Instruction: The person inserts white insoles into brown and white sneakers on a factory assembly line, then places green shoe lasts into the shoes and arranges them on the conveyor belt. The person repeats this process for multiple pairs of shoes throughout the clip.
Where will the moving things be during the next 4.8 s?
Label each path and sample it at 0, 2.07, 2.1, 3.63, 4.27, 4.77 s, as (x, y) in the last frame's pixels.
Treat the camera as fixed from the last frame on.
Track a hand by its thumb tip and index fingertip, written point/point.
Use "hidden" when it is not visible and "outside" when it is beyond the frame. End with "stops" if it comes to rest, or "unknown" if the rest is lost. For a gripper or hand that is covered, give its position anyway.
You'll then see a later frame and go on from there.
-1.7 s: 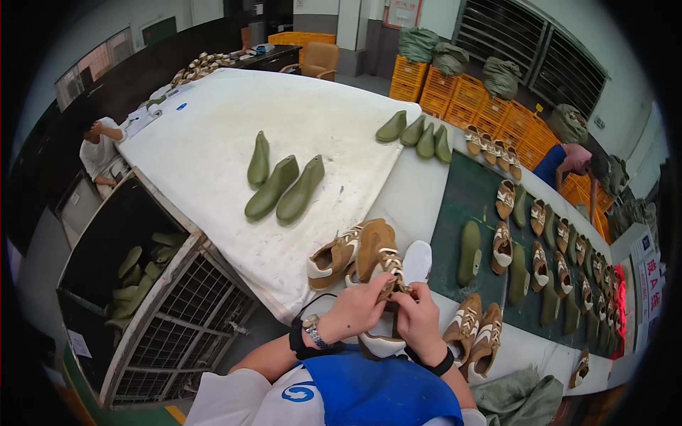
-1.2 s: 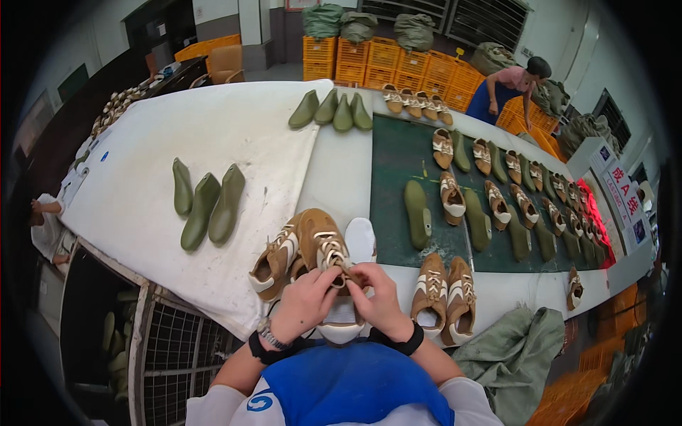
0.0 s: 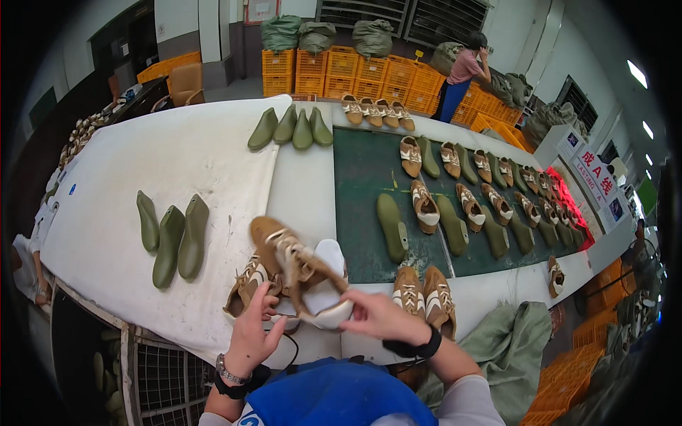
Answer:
brown and white sneaker: (300, 272) (400, 202) stops
brown and white sneaker: (408, 293) (401, 296) (400, 297) (389, 298) stops
brown and white sneaker: (439, 301) (435, 305) (434, 305) (449, 301) (459, 289) (450, 285)
brown and white sneaker: (331, 259) (331, 259) (331, 259) (295, 275) (317, 284) (315, 287)
left hand: (282, 320)/(272, 290) (387, 342)/(391, 327) (387, 344)/(391, 330) (280, 292)/(276, 279) (299, 311)/(299, 289) (398, 310)/(398, 284)
right hand: (341, 325)/(343, 303) (420, 348)/(433, 323) (421, 347)/(433, 323) (420, 339)/(427, 332) (427, 339)/(436, 332) (401, 347)/(406, 340)

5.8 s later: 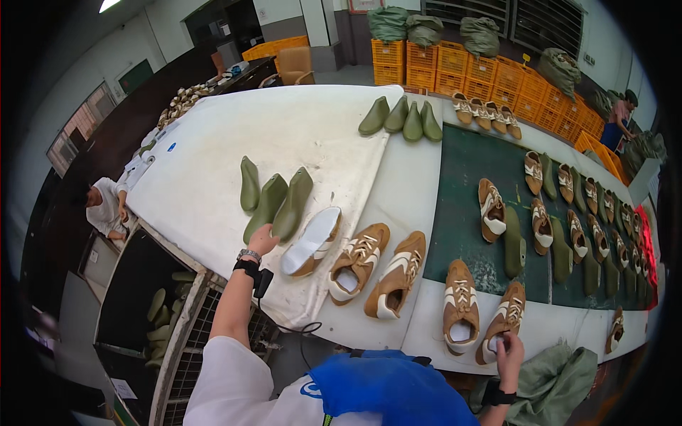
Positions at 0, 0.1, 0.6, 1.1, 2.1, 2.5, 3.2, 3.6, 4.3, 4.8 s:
brown and white sneaker: (460, 306) (460, 306) (460, 306) (460, 306) (460, 306) (460, 306) (460, 306) (466, 295) (457, 297) (458, 287)
green shoe last: (292, 204) (292, 204) (297, 199) (301, 198) (486, 240) (447, 215) (443, 217) (455, 218) stops
left hand: (279, 238)/(271, 227) (277, 240)/(268, 227) (296, 233)/(275, 206) (284, 214)/(297, 225) (315, 269)/(328, 267) (308, 298)/(313, 292) (348, 298)/(353, 291) (372, 306)/(378, 297) (425, 306)/(418, 300) (421, 295)/(423, 282)
right hand: (499, 345)/(505, 336) (500, 340)/(504, 334) (466, 354)/(471, 348) (447, 328)/(453, 320) (515, 258)/(506, 255) (445, 234)/(458, 221) (437, 240)/(445, 224) (438, 347)/(444, 338) (436, 326)/(450, 306) (453, 309)/(461, 295)

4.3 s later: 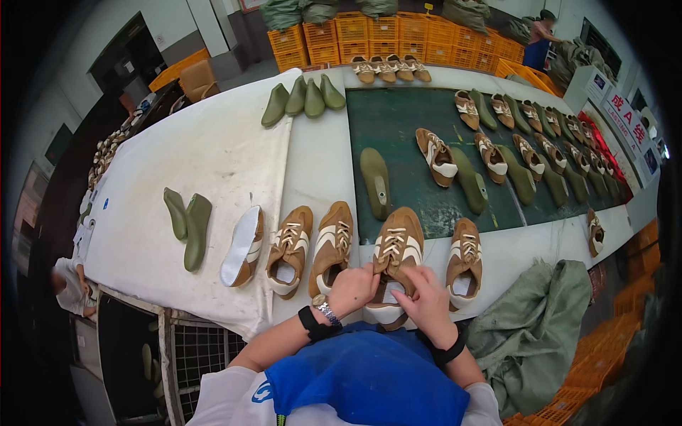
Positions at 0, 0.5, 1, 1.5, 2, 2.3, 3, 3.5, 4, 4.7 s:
brown and white sneaker: (395, 261) (390, 250) (380, 249) (380, 253) (377, 256) (373, 260) (378, 266) (382, 270) stops
brown and white sneaker: (464, 262) (464, 262) (464, 262) (464, 262) (460, 262) (456, 242) (382, 250) (414, 281) hidden hidden
green woven sack: (530, 332) (530, 332) (530, 332) (530, 332) (530, 332) (530, 332) (530, 332) (529, 354) (545, 390) (555, 305)
left hand: (378, 277)/(369, 273) (366, 268)/(362, 254) (380, 277)/(384, 253) (347, 267)/(354, 244) (358, 262)/(365, 246) (365, 277)/(374, 255) (366, 271)/(360, 244) (416, 314)/(444, 272) (442, 325)/(468, 311) (423, 176)/(428, 169)
right hand: (395, 295)/(401, 270) (405, 272)/(408, 255) (397, 280)/(402, 267) (399, 277)/(405, 269) (448, 306)/(454, 299) (439, 296)/(446, 289) (465, 280)/(489, 259) (492, 360)/(500, 357) (557, 365)/(567, 345) (528, 276)/(521, 257)

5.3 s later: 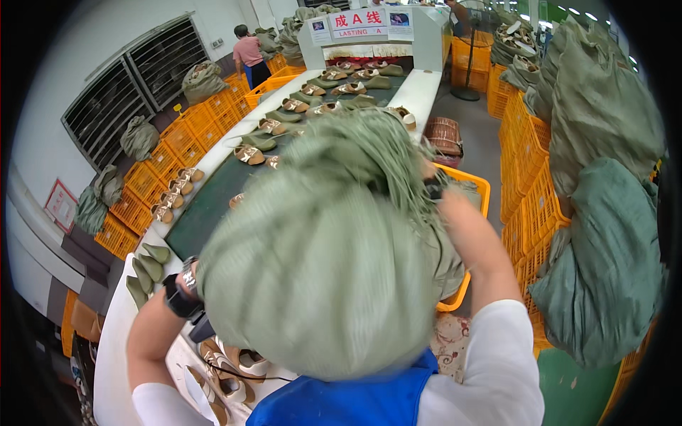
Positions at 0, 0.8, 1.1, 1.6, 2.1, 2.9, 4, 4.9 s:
brown and white sneaker: (202, 393) (202, 393) (202, 393) (202, 393) (202, 393) hidden (206, 398) (197, 368)
green woven sack: (325, 250) (188, 215) (232, 162) (268, 267) (286, 181) (525, 89) hidden hidden
left hand: (252, 262)/(262, 246) (230, 228)/(229, 210) (249, 222)/(253, 201) (261, 254)/(277, 239) (304, 230)/(315, 216) (324, 275)/(327, 254) (240, 409)/(220, 405) (193, 404)/(210, 383)
right hand: (350, 169)/(336, 161) (369, 207)/(370, 207) (306, 211)/(315, 220) (335, 203)/(344, 217) (336, 238)/(328, 229) (523, 143)/(537, 132) (307, 320)/(295, 321) (268, 330)/(256, 324)

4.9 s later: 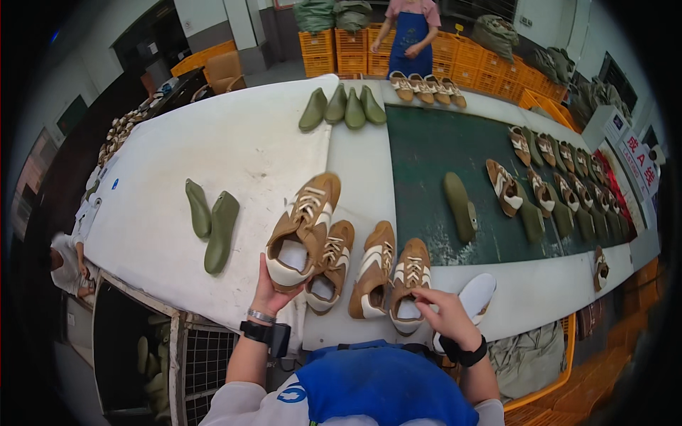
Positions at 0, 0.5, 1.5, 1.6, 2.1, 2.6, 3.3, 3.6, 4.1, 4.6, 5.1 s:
brown and white sneaker: (410, 284) (410, 284) (410, 284) (410, 284) (410, 284) (410, 284) (410, 284) (410, 284) (407, 284) (444, 294) (450, 297)
brown and white sneaker: (469, 307) (458, 312) (440, 265) (443, 268) (437, 270) (433, 273) (443, 208) (439, 175) (451, 175) stops
brown and white sneaker: (303, 230) (335, 255) stops
green shoe last: (221, 232) (221, 232) (221, 232) (221, 232) (221, 232) (221, 232) (221, 232) (221, 232) (221, 232) (225, 218) (268, 220)
left hand: (264, 255)/(299, 255) (310, 278)/(309, 275) (430, 298)/(427, 256) (426, 291)/(428, 266) (414, 278)/(417, 261) (413, 293)/(426, 288) (403, 268)/(408, 246) (334, 290)/(332, 276) (266, 289)/(257, 276) (230, 250)/(210, 230) (260, 236)/(260, 213)
right hand: (420, 306)/(418, 291) (466, 315)/(471, 311) (451, 282)/(461, 260) (447, 283)/(456, 264) (439, 292)/(433, 286) (449, 283)/(454, 270) (451, 235)/(452, 225) (453, 199)/(450, 184) (418, 298)/(421, 269) (454, 316)/(464, 301) (464, 323)/(471, 310)

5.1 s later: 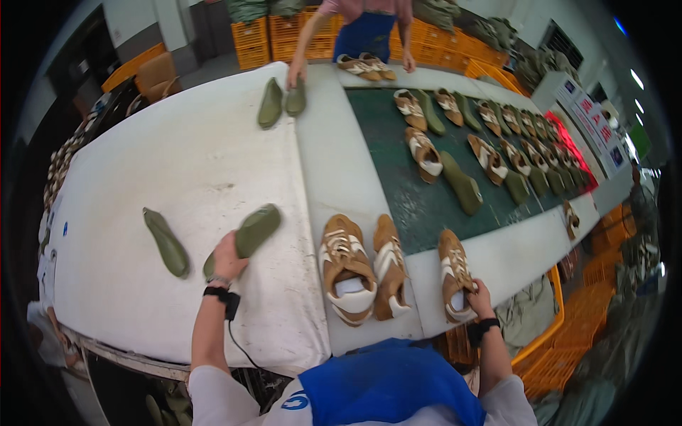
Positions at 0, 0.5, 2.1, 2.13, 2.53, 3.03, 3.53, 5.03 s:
brown and white sneaker: (455, 275) (458, 277) (449, 278) (449, 277) (464, 255) (495, 263) (453, 261) (452, 250)
green shoe last: (247, 237) (276, 192) (331, 174) (336, 176) (382, 184) stops
green shoe last: (166, 243) (153, 223) (288, 183) stops
left hand: (244, 257)/(237, 232) (181, 238)/(157, 219) (329, 186)/(312, 187) (337, 187)/(319, 187) (435, 275)/(441, 246) (458, 276)/(462, 255) (411, 272)/(409, 254) (415, 259)/(405, 241)
right hand: (468, 294)/(471, 281) (471, 297)/(474, 285) (455, 300)/(459, 288) (454, 299)/(459, 287) (460, 285)/(474, 263) (476, 287)/(476, 264) (477, 257)/(466, 239) (459, 291)/(455, 272)

